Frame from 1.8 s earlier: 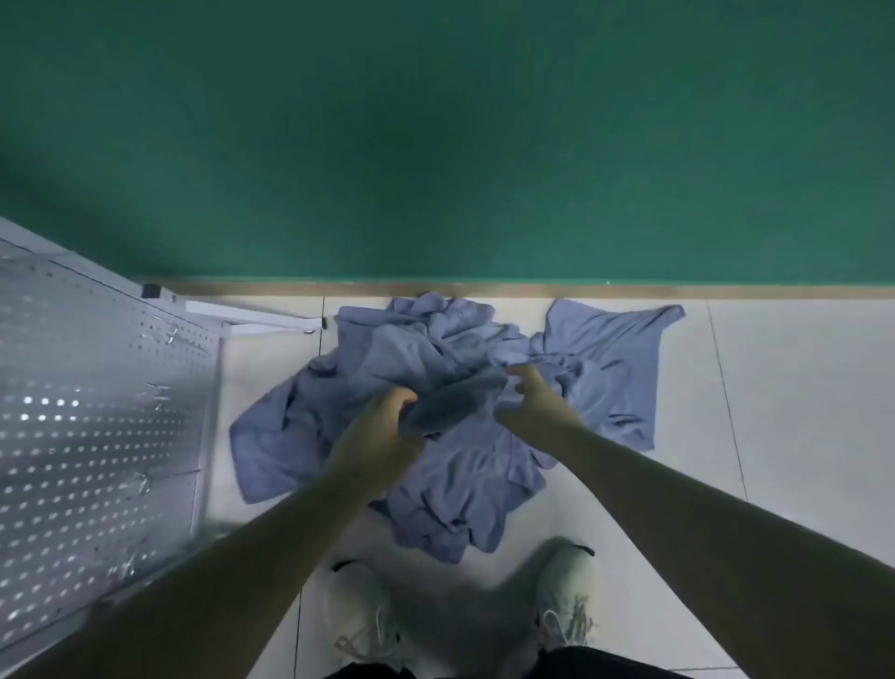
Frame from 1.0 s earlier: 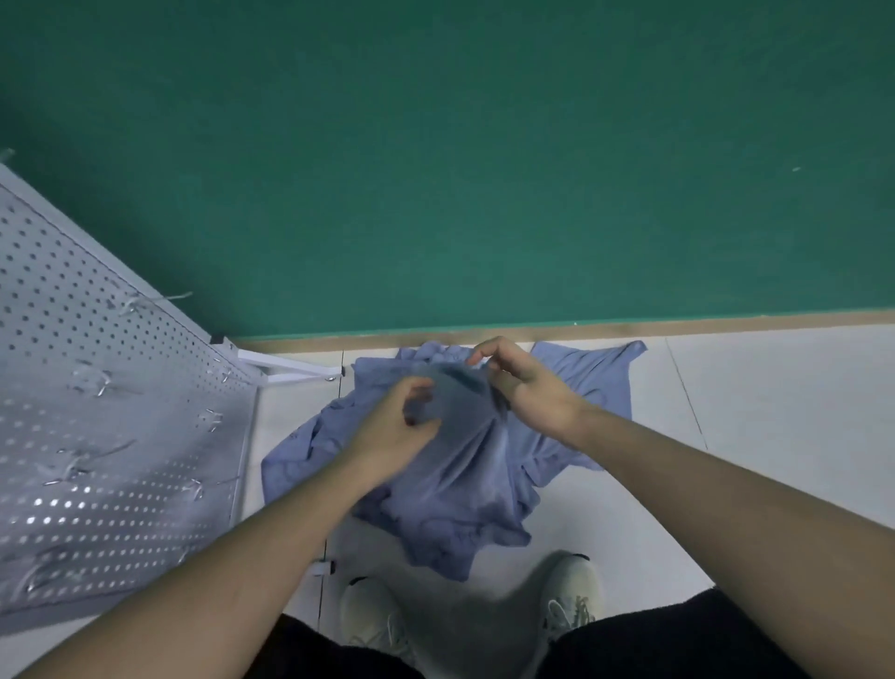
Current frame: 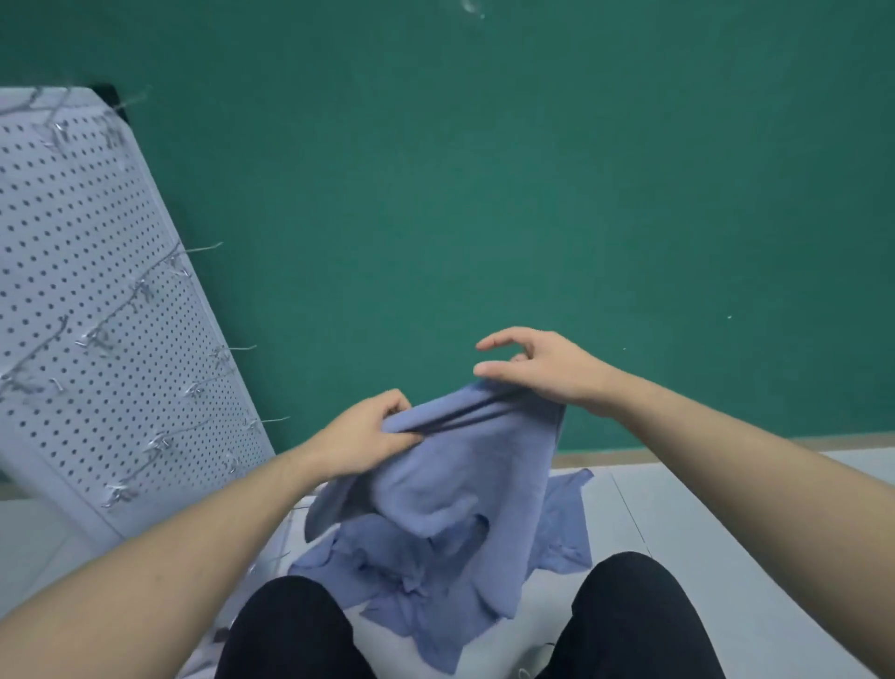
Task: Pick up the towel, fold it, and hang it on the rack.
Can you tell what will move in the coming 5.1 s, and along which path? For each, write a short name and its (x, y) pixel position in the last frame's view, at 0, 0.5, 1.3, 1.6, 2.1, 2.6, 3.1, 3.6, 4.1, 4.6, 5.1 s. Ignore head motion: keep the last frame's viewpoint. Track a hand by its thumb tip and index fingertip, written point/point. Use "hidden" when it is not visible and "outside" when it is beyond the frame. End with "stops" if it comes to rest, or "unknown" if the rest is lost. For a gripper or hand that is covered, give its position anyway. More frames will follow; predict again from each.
lavender-blue towel: (468, 476) (483, 468) (390, 438) (462, 467) (477, 441) (450, 448) (436, 493) (449, 495) (474, 508) (447, 517) (453, 521)
left hand: (423, 437)/(404, 428) (398, 398)/(382, 396) (405, 364)/(386, 336) (388, 385)/(365, 385) (391, 377)/(355, 382) (342, 349)/(320, 352) (415, 341)/(418, 339) (435, 354)/(428, 334) (450, 356)/(427, 341) (440, 383)/(423, 354) (431, 397)/(439, 367)
right hand: (475, 369)/(477, 356) (512, 382)/(523, 388) (411, 343)/(420, 342) (436, 312)/(452, 348) (522, 270)/(537, 307) (539, 294)/(544, 324) (441, 337)/(467, 345) (450, 342)/(455, 351) (450, 348)/(455, 362) (462, 371)/(437, 370) (463, 415)/(454, 384)

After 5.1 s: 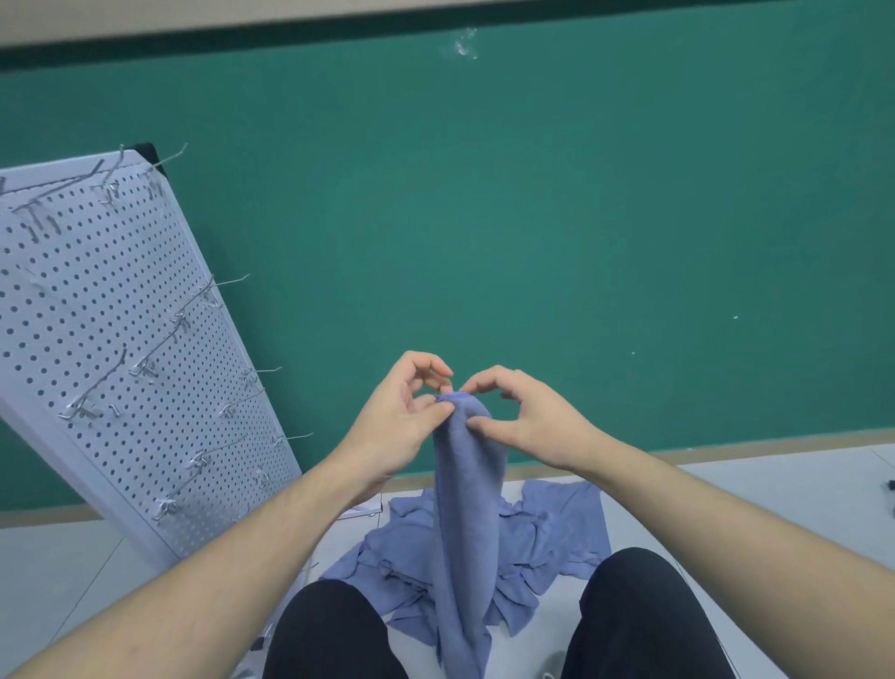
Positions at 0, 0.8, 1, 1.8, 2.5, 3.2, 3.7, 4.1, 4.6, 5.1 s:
lavender-blue towel: (467, 518) (461, 505) (452, 504) (464, 481) (482, 490) (483, 494) (470, 482) (474, 495) (477, 501) (467, 487)
left hand: (443, 407)/(448, 379) (427, 389)/(437, 380) (409, 395)/(421, 393) (405, 358)/(407, 348) (453, 398)/(467, 366) (427, 395)/(426, 368) (434, 390)/(418, 335) (432, 400)/(434, 374) (450, 412)/(447, 360) (441, 424)/(447, 391)
right hand: (472, 422)/(462, 394) (488, 436)/(535, 435) (506, 420)/(538, 417) (501, 337)/(505, 347) (501, 343)/(490, 357) (485, 374)/(475, 376) (478, 407)/(456, 431) (473, 398)/(470, 397) (489, 401)/(505, 381) (488, 397)/(476, 386)

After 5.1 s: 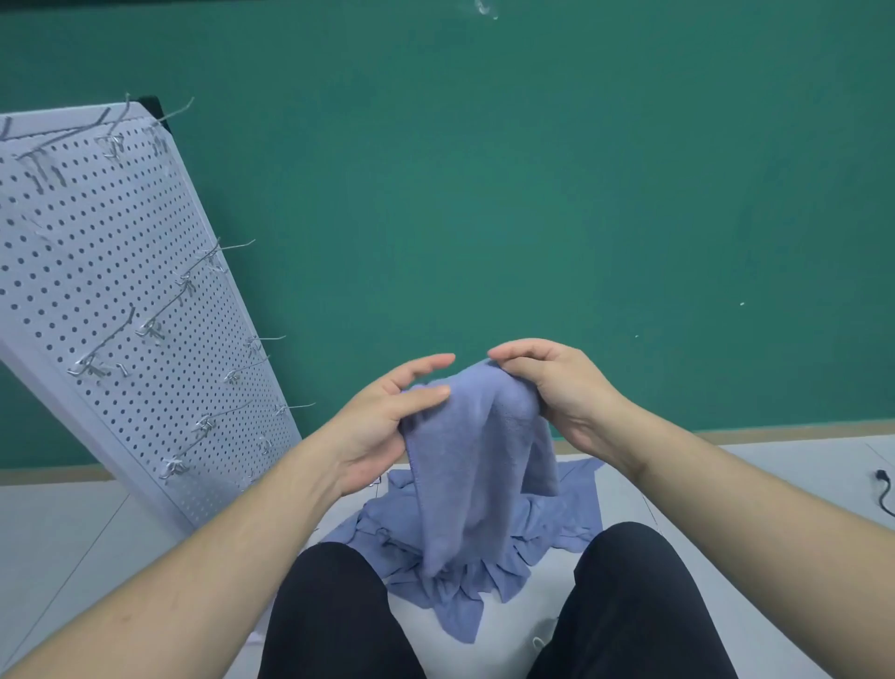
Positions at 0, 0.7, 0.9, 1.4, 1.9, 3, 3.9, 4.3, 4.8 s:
lavender-blue towel: (475, 455) (488, 464) (504, 454) (480, 479) (481, 472) (478, 458) (468, 463) (459, 412) (431, 395)
left hand: (452, 393)/(459, 361) (437, 389)/(446, 382) (446, 405)/(454, 387) (451, 404)/(454, 377) (446, 400)/(457, 408) (457, 357)/(433, 360) (467, 361)/(452, 346) (432, 325)/(446, 315) (326, 359)/(322, 340)
right hand: (499, 369)/(488, 357) (501, 381)/(491, 364) (514, 373)/(505, 365) (516, 383)/(505, 368) (519, 407)/(517, 395) (506, 363)/(527, 366) (493, 385)/(455, 347) (458, 413)/(470, 382) (433, 381)/(428, 352)

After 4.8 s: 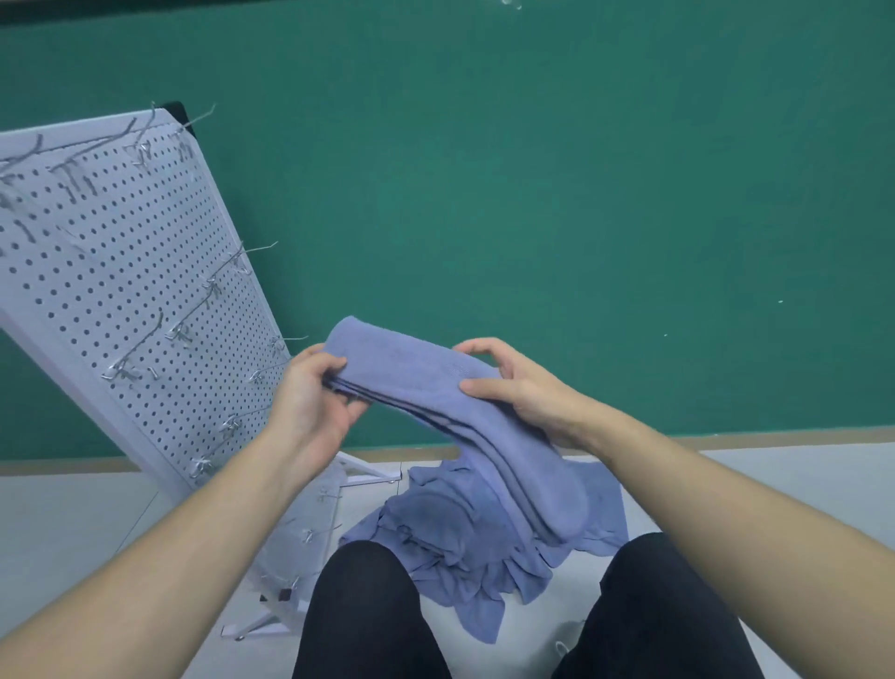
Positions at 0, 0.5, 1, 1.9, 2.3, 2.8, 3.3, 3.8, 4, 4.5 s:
lavender-blue towel: (454, 403) (414, 389) (298, 329) (114, 221) (119, 234) (123, 234) (86, 239) stops
left hand: (349, 366)/(345, 346) (396, 351)/(378, 364) (247, 287)/(247, 233) (18, 128)/(12, 112) (30, 162)/outside (20, 162)/outside (151, 305)/(95, 233) (352, 390)/(351, 369) (409, 403)/(405, 389) (442, 466)/(445, 469)
right hand: (457, 389)/(452, 358) (389, 374)/(406, 323) (300, 272)/(296, 239) (45, 129)/(50, 128) (77, 136)/(55, 138) (40, 97)/(44, 142) (90, 219)/(115, 254) (382, 337)/(382, 344) (443, 369)/(442, 375) (480, 464)/(476, 467)

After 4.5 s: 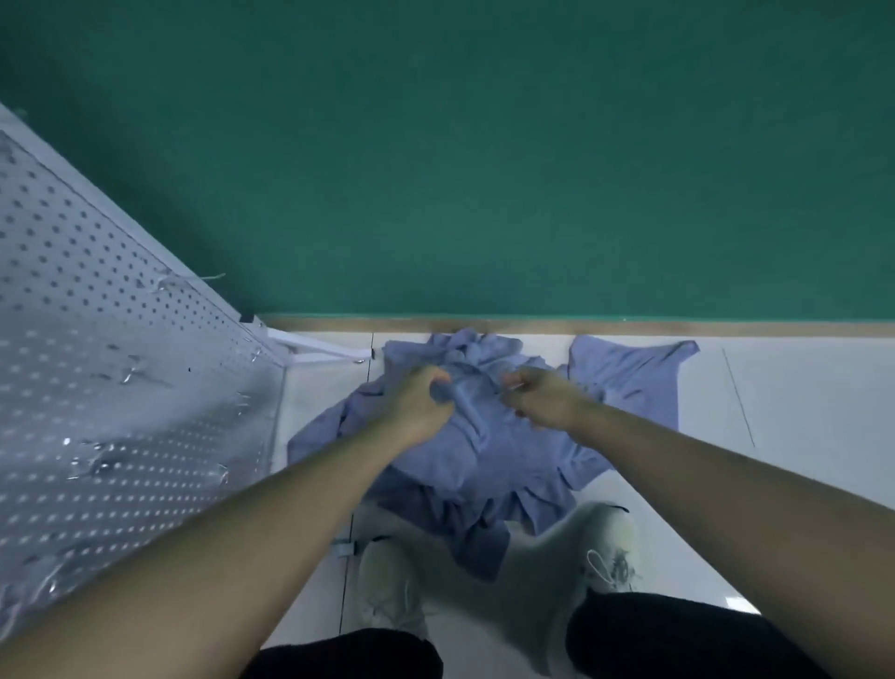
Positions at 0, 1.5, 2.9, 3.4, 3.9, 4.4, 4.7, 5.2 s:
lavender-blue towel with Yoga Fitness lettering: (450, 437) (546, 429) hidden hidden hidden hidden hidden hidden
left hand: (437, 399)/(443, 411) (495, 376)/(497, 288) unknown
right hand: (506, 397)/(499, 403) (513, 319)/(507, 323) unknown

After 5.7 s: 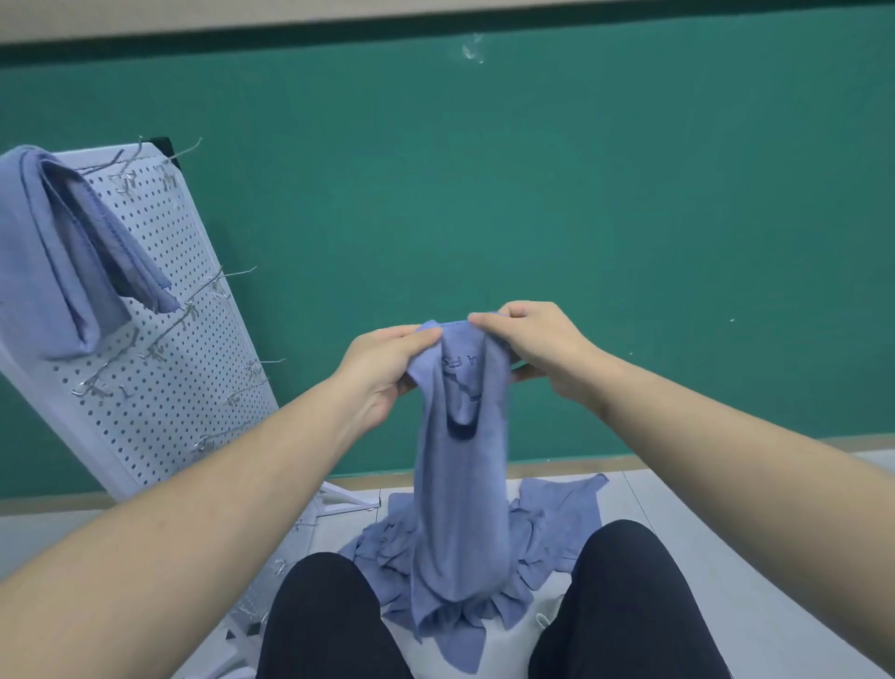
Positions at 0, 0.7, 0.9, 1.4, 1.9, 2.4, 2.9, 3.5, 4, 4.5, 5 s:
lavender-blue towel with Yoga Fitness lettering: (461, 462) (474, 460) (481, 462) (451, 461) (469, 459) (472, 444) (492, 434) (464, 430) (479, 449) (483, 433) (480, 437)
left hand: (440, 335)/(440, 333) (445, 327)/(435, 315) (446, 333)/(441, 307) (447, 335)/(441, 302) (447, 345)/(450, 317) (397, 354)/(434, 350) (427, 350)/(436, 322) (439, 352)/(450, 353) (443, 350)/(453, 339) (464, 385)/(479, 381) (436, 359)/(445, 347)
right hand: (470, 319)/(501, 330) (444, 332)/(453, 336) (453, 338)/(457, 344) (456, 342)/(460, 342) (457, 353)/(493, 336) (507, 360)/(549, 367) (497, 347)/(492, 342) (471, 320)/(479, 270) (486, 356)/(464, 373) (486, 346)/(474, 344) (498, 342)/(490, 371)

